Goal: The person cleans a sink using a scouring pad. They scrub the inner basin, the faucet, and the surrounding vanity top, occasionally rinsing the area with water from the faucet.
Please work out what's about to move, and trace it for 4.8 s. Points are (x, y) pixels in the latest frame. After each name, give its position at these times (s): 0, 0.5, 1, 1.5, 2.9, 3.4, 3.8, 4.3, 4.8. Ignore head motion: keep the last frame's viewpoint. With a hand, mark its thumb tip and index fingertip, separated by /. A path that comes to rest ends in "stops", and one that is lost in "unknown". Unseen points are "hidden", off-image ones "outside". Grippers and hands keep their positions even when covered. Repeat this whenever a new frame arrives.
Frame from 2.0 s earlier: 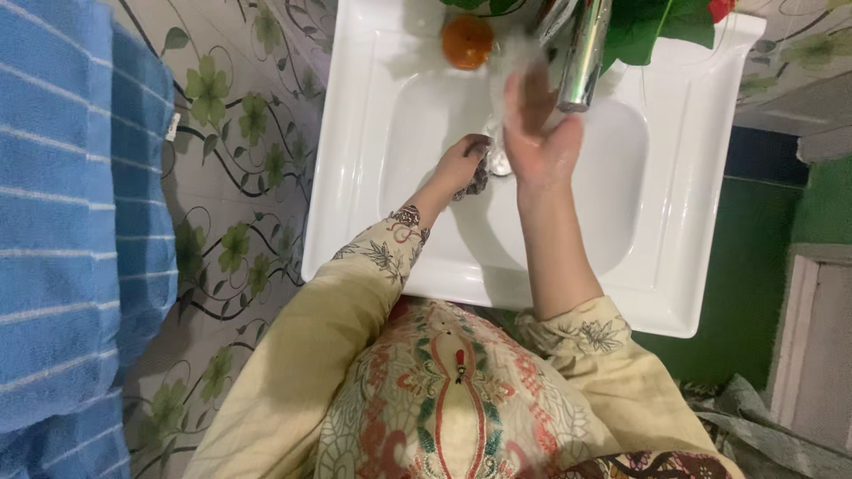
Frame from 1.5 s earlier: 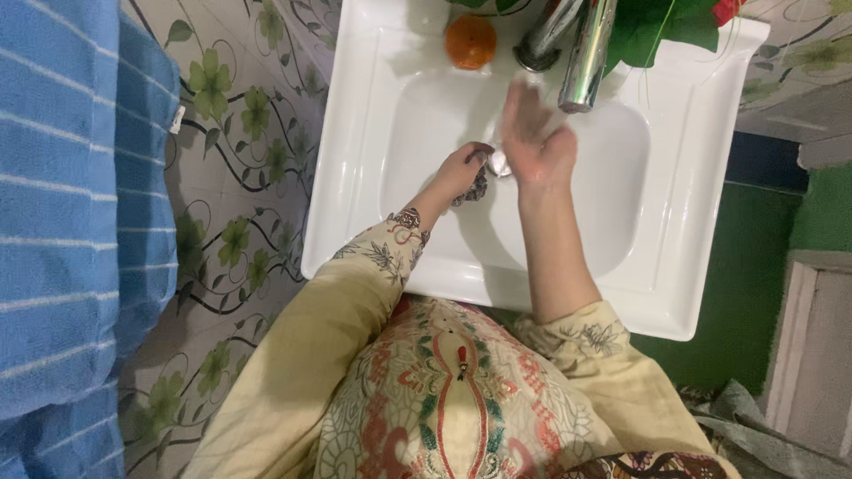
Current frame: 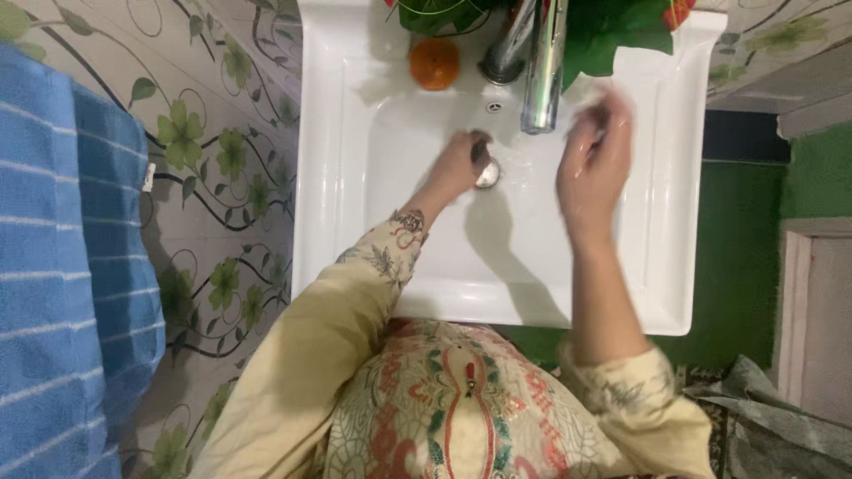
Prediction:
steel scouring pad: (479, 150) (442, 121) (402, 89) hidden hidden (661, 82) (694, 114) (698, 34) (567, 87)
round orange soap: (434, 63) (397, 72) (348, 73) stops
left hand: (486, 151)/(489, 138) (406, 108)/(408, 87) (416, 93)/(396, 73) (452, 70)/(449, 53) (515, 101)/(504, 80) (647, 88)/(654, 78) (664, 127)/(681, 100) (674, 63)/(710, 38) (559, 106)/(571, 79)
right hand: (580, 121)/(581, 99) (521, 205)/(510, 193) (500, 203)/(489, 192) (502, 233)/(492, 223) (528, 251)/(516, 244) (588, 246)/(579, 236) (600, 244)/(589, 236) (590, 241)/(577, 234) (598, 245)/(586, 236)

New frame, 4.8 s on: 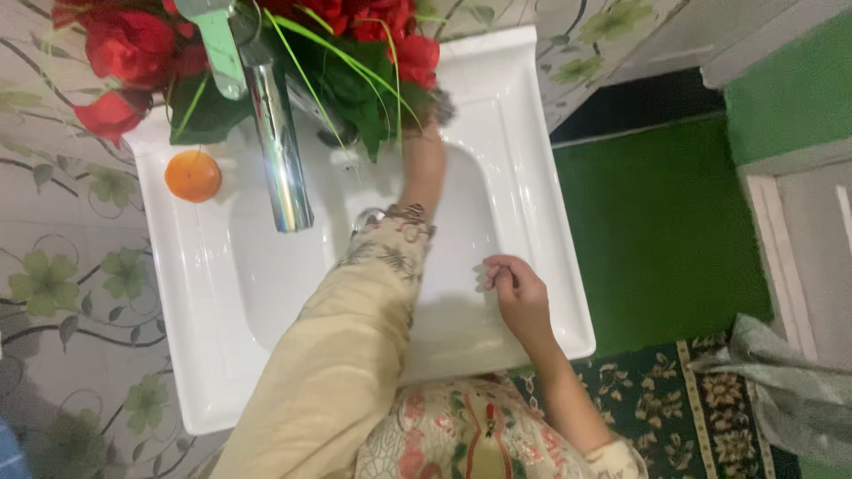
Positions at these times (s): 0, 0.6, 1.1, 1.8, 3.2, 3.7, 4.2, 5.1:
steel scouring pad: (438, 105) (528, 282) (447, 102) (482, 302) (256, 297) (345, 302) (377, 289) (376, 295)
left hand: (438, 126)/(439, 95) (548, 297)/(535, 308) (454, 129)/(458, 112) (492, 334)/(493, 323) (270, 335)/(273, 299) (353, 318)/(361, 300) (373, 313)/(377, 285) (373, 319)/(375, 292)
right hand: (502, 267)/(489, 260) (547, 305)/(529, 304) (521, 303)/(504, 299) (590, 303)/(575, 296) (408, 367)/(392, 366) (436, 94)/(417, 96) (486, 65)/(467, 69) (364, 164)/(358, 172)

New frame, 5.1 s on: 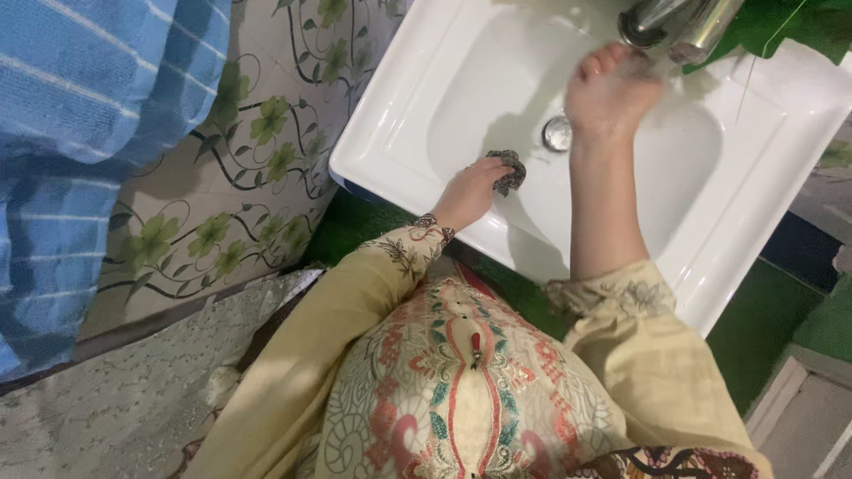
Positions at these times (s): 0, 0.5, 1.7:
steel scouring pad: (507, 170) (510, 169) (422, 122)
left hand: (486, 186)/(508, 168) (488, 184)/(510, 169) (397, 115)/(422, 100)
right hand: (635, 55)/(627, 56) (607, 23)/(592, 23) (629, 83)/(628, 84)

